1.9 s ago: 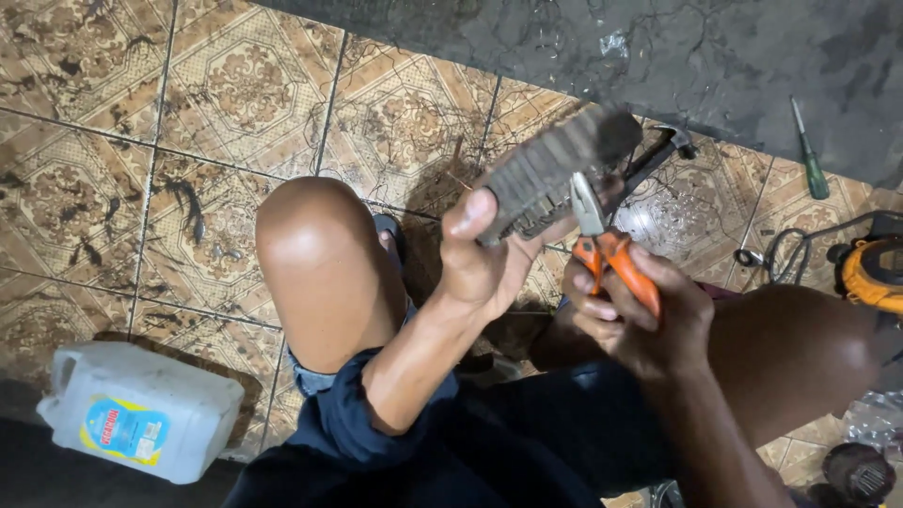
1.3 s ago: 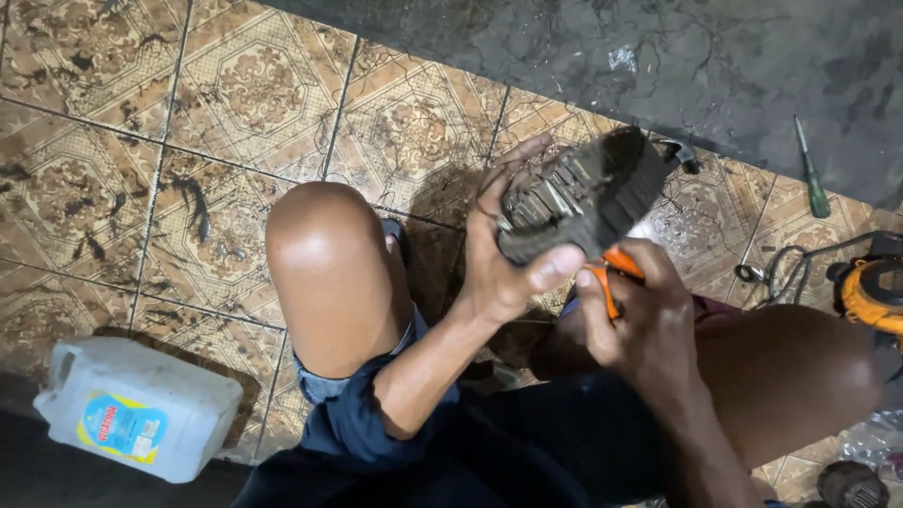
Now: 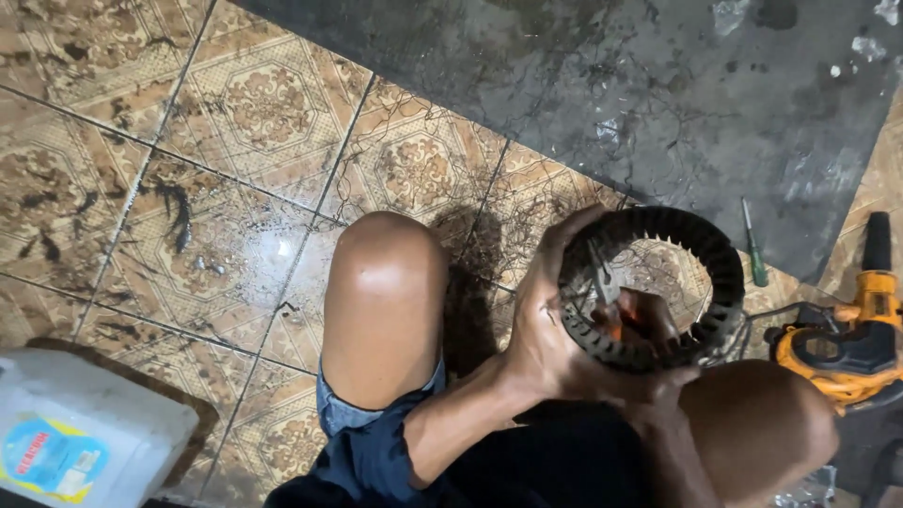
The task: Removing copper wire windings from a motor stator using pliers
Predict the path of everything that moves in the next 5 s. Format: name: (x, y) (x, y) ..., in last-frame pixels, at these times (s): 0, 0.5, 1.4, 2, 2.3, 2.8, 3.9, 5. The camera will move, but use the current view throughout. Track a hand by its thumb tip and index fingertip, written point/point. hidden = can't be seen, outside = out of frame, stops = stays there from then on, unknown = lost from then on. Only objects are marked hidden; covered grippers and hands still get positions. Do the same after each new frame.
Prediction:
ring-shaped metal motor stator: (652, 288) (631, 276) (633, 272) (646, 293) (654, 309) (659, 316) (601, 255) (580, 242)
orange-handled needle-nose pliers: (617, 310) (598, 302) (624, 325) (619, 335) (613, 331) (619, 332) (614, 325) (628, 332)
left hand: (666, 371)/(601, 211) (656, 350)/(583, 195) (660, 347)/(579, 196) (659, 372)/(595, 202) (659, 391)/(604, 216) (662, 400)/(607, 218) (536, 308)/(592, 194) (499, 268)/(558, 221)
right hand: (612, 340)/(605, 302) (597, 364)/(606, 329) (629, 363)/(620, 342) (629, 382)/(641, 359) (618, 390)/(653, 363) (614, 386)/(617, 361) (660, 353)/(600, 327) (630, 397)/(677, 362)

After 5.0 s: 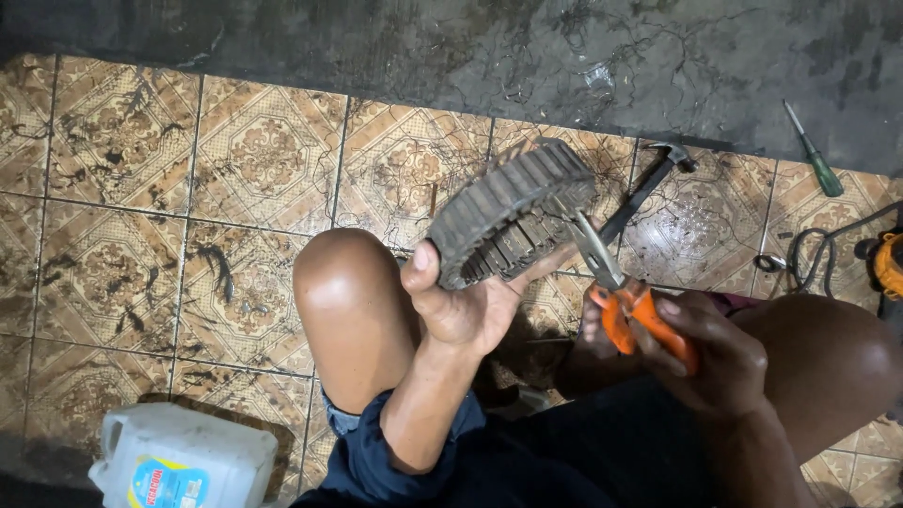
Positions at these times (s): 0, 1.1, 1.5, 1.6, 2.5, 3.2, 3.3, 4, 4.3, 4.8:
ring-shaped metal motor stator: (511, 212) (495, 201) (507, 211) (512, 212) (511, 216) (514, 224) (522, 227) (514, 218) (500, 205) (512, 207)
orange-handled needle-nose pliers: (618, 288) (586, 275) (593, 289) (588, 278) (595, 275) (588, 278) (586, 273) (586, 283) (632, 289) (613, 292)
left hand: (432, 257)/(486, 195) (428, 237)/(489, 174) (444, 253)/(505, 184) (460, 259)/(505, 183) (446, 260)/(493, 204) (473, 280)/(495, 176) (494, 285)/(484, 188) (467, 267)/(495, 169) (465, 261)/(482, 173) (456, 246)/(503, 190)
right hand: (636, 355)/(669, 312) (638, 306)/(577, 292) (596, 324)/(585, 326) (580, 311)/(584, 299) (629, 286)/(583, 287) (581, 297)/(590, 295) (578, 294)/(588, 286) (594, 309)/(557, 283) (642, 329)/(610, 299) (616, 331)/(609, 307)

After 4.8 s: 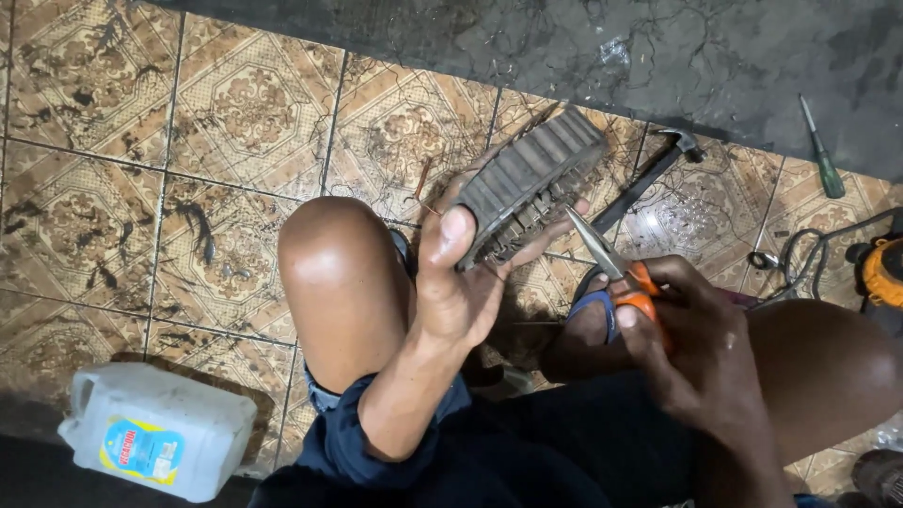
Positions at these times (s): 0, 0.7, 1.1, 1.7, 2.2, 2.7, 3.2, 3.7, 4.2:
ring-shaped metal motor stator: (526, 185) (516, 183) (549, 203) (560, 208) (558, 212) (566, 207) (558, 206) (538, 215) (549, 223)
orange-handled needle-nose pliers: (624, 282) (607, 281) (615, 289) (602, 283) (614, 282) (610, 275) (599, 284) (601, 293) (616, 286)
left hand: (464, 226)/(516, 164) (442, 220)/(512, 162) (485, 248)/(537, 155) (492, 258)/(538, 152) (511, 272)/(526, 159) (520, 265)/(533, 158) (477, 255)/(513, 149) (486, 276)/(494, 157) (509, 292)/(509, 201)
right hand: (624, 323)/(617, 297) (619, 326)/(621, 359) (619, 334)/(608, 317) (641, 314)/(587, 305) (609, 322)/(605, 291) (609, 308)/(607, 291) (615, 319)/(592, 305) (621, 332)/(580, 314) (650, 326)/(597, 313)

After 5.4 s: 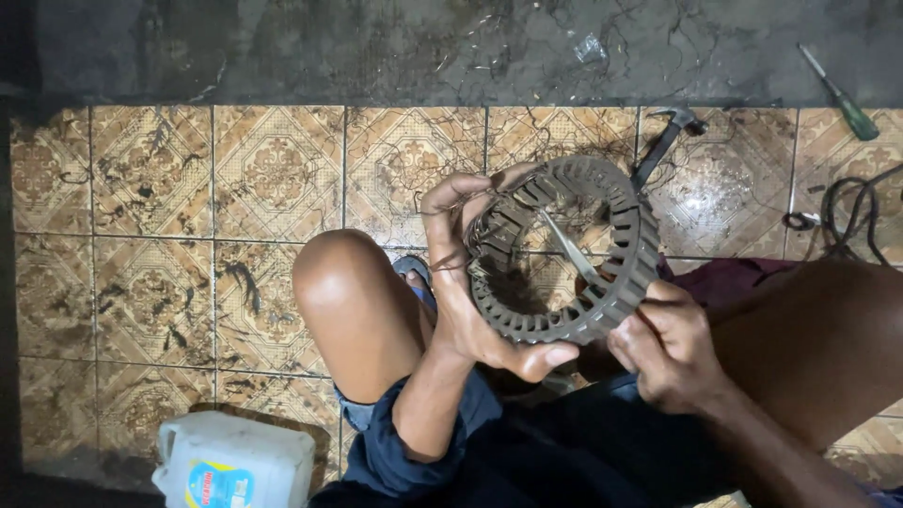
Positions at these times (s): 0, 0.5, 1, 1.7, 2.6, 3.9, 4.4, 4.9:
ring-shaped metal motor stator: (562, 251) (496, 225) (500, 212) (475, 240) (545, 266) (544, 278) (554, 267) (545, 291)
orange-handled needle-nose pliers: (600, 285) (594, 302) (583, 288) (611, 312) (627, 277) (621, 273) (620, 274) (654, 283)
left hand: (567, 336)/(483, 179) (409, 281)/(457, 185) (442, 284)/(446, 190) (356, 281)/(445, 203) (576, 346)/(463, 220) (551, 359)/(472, 218) (570, 351)/(496, 206) (537, 370)/(474, 213)
right hand: (623, 328)/(623, 353) (593, 341)/(587, 313) (615, 329)/(587, 323) (649, 353)/(630, 361) (672, 331)/(671, 309) (667, 315)/(679, 311) (656, 341)/(640, 294) (670, 335)/(675, 304)

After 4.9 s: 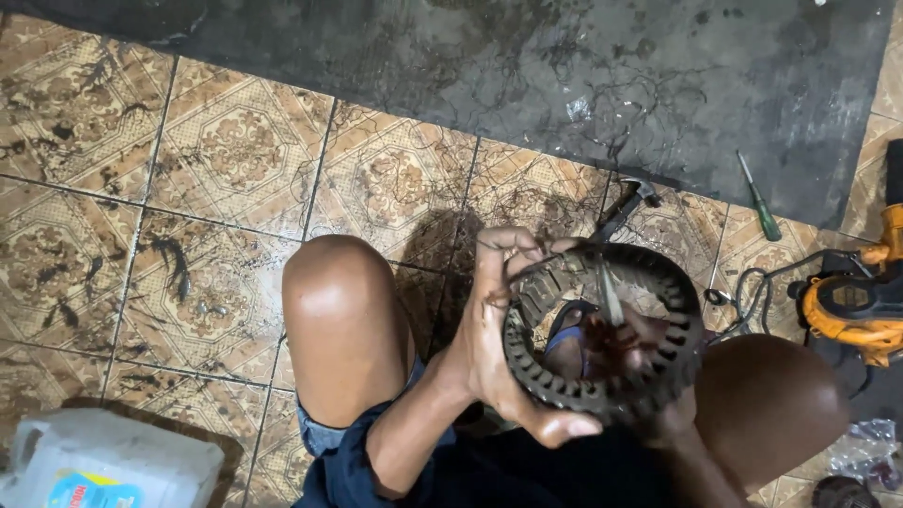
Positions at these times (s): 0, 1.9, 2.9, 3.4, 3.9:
ring-shaped metal motor stator: (602, 332) (589, 309) (607, 332) (605, 312) (610, 324)
orange-handled needle-nose pliers: (617, 329) (597, 313) (597, 319) (609, 305) (628, 298)
left hand: (582, 409)/(535, 241) (583, 380)/(549, 232) (591, 409)/(544, 246) (612, 397)/(577, 274) (614, 415)/(530, 249)
right hand: (624, 379)/(635, 351) (634, 358)/(644, 369) (623, 385)/(635, 342) (626, 324)/(638, 295) (670, 333)/(695, 289)

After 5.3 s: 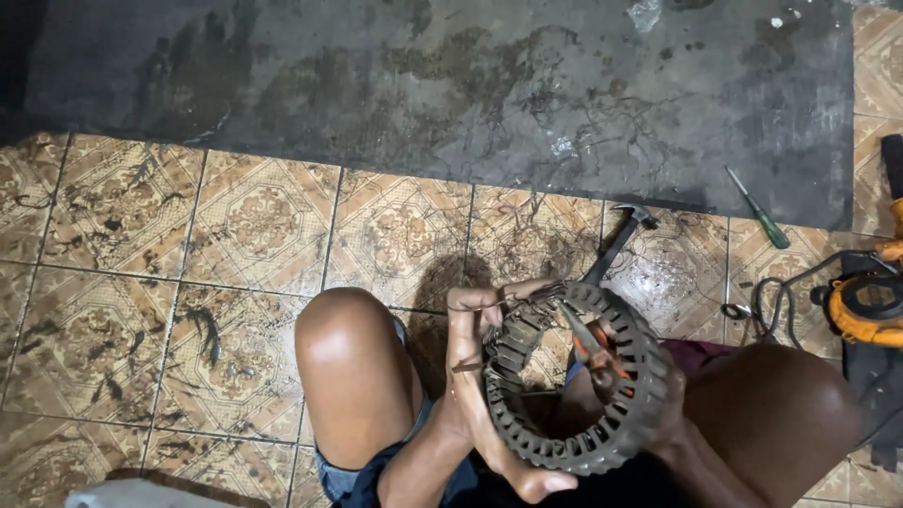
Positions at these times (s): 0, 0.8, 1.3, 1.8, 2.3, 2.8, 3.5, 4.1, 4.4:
ring-shaped metal motor stator: (576, 377) (561, 360) (527, 298) (508, 278) (546, 296) (538, 316) (537, 309) (487, 263) (488, 267)
orange-handled needle-nose pliers: (600, 356) (625, 345) (600, 335) (582, 342) (598, 340) (577, 337) (586, 333) (596, 338) (581, 335)
left hand: (559, 463)/(507, 301) (539, 435)/(516, 292) (489, 343)/(475, 258) (467, 323)/(461, 263) (518, 352)/(494, 276) (553, 383)/(486, 275) (539, 364)/(500, 280) (440, 299)/(456, 251) (437, 309)/(445, 256)
right hand: (587, 402)/(595, 331) (652, 409)/(679, 344) (607, 360)/(588, 354) (604, 365)/(580, 347) (626, 330)/(622, 371) (602, 380)/(585, 361) (602, 372)/(592, 339) (607, 377)/(591, 356) (601, 359)/(574, 368)

